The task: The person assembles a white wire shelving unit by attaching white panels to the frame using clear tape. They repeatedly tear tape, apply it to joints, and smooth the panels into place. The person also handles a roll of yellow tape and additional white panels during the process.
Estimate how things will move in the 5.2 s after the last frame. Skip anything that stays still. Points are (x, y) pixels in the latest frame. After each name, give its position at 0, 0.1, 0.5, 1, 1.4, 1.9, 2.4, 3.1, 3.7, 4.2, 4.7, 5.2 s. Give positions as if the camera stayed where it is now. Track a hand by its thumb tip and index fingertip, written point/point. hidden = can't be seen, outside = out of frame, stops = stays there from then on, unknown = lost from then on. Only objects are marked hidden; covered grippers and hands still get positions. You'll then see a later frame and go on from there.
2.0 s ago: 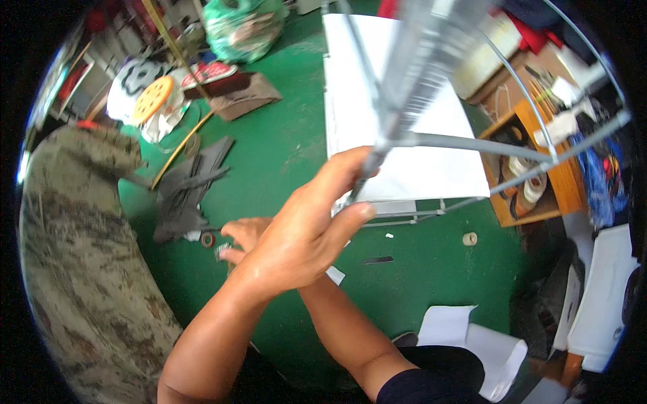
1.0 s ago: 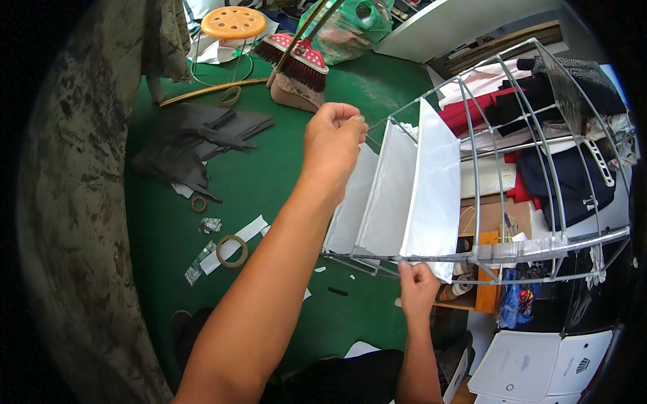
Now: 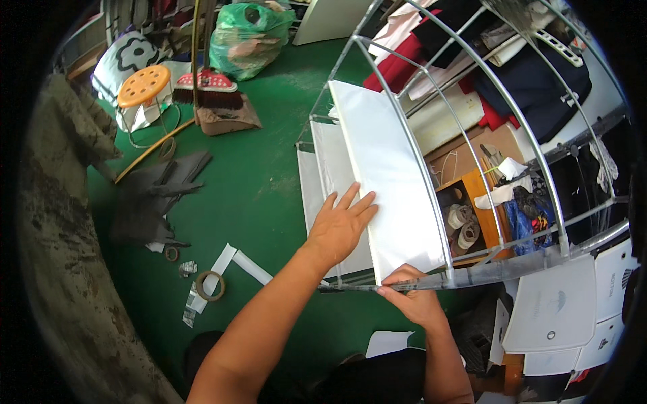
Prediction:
left hand: (351, 218)/(373, 199) (352, 220)/(373, 201) (351, 223)/(372, 204) (353, 225)/(373, 206) (354, 228)/(372, 208) (350, 237)/(371, 209) (347, 237)/(370, 209) (358, 229)/(379, 216) (380, 223)/(398, 218) (383, 225)/(396, 207) (382, 225)/(401, 216) (372, 227)/(392, 219)
right hand: (380, 292)/(386, 285) (380, 292)/(385, 279) (405, 267)/(411, 242) (395, 212)/(406, 192) (382, 198)/(393, 179) (384, 198)/(395, 179) (412, 238)/(420, 217) (378, 359)/(389, 352) (370, 372)/(386, 366) (353, 395)/(371, 389) (341, 396)/(367, 389) (350, 397)/(362, 390)

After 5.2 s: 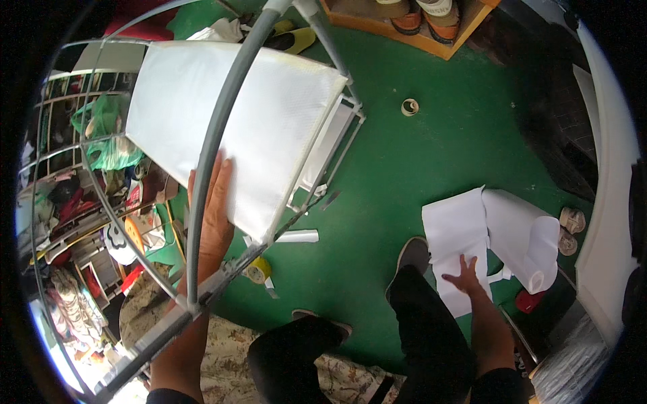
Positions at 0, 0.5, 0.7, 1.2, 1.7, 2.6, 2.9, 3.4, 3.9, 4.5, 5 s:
roll of white sheet material: (525, 238) (529, 246) (527, 237) (520, 235) (525, 305) outside outside outside outside outside outside
left hand: (224, 190)/(226, 161) (225, 206)/(233, 168) (257, 247)/(250, 208) (239, 354)/(232, 335) (255, 394)/(245, 376) outside outside outside outside outside outside
right hand: (442, 277)/(464, 255) (532, 282)/(559, 274) (519, 284)/(538, 267) (508, 271)/(520, 255) (501, 364)/(521, 349) outside outside outside outside unknown

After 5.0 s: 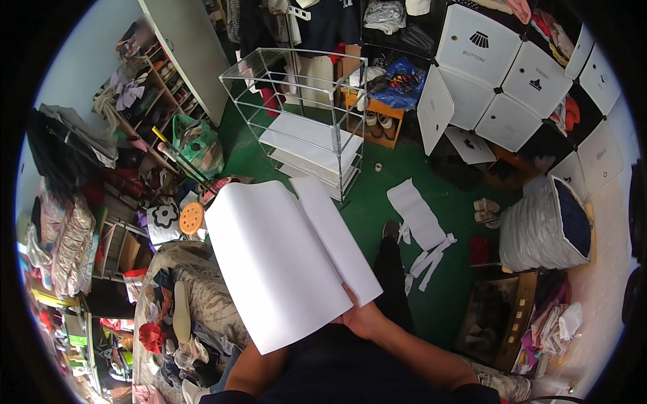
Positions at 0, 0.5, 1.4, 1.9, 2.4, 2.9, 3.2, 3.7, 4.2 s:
roll of white sheet material: (285, 260) (327, 239) (321, 247) (319, 251) (326, 221) (302, 178) (292, 126) (290, 73) (276, 61)
left hand: (277, 278)/(301, 273) (272, 268)/(282, 265) (321, 266)/(318, 259) (312, 270)/(312, 258) (263, 258)/(263, 251) (206, 208)/(207, 205) (189, 157)/(185, 157) (196, 88)/(181, 81) (193, 71)/(181, 59)
right hand: (342, 284)/(330, 280) (364, 272)/(363, 265) (339, 296)/(345, 268) (336, 299)/(332, 277) (418, 217)/(419, 214) (428, 174)/(431, 172) (438, 139)/(440, 136) (411, 116)/(405, 111) (374, 102)/(375, 105)

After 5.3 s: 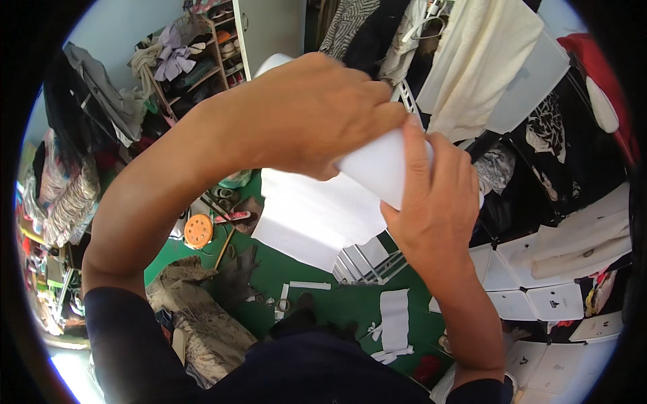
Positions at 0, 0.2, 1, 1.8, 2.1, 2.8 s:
roll of white sheet material: (349, 182) (381, 161) (358, 239) (326, 250) (323, 253) (319, 242)
left hand: (331, 155)/(390, 113) (355, 150)/(408, 89) (269, 186)/(262, 180) (273, 147)/(271, 139) (268, 143)/(266, 141) (271, 147)/(269, 146)
right hand: (398, 194)/(411, 122) (417, 194)/(457, 131) (431, 299)/(424, 283) (377, 335)/(375, 322) (373, 335)/(372, 320) (374, 319)/(380, 313)

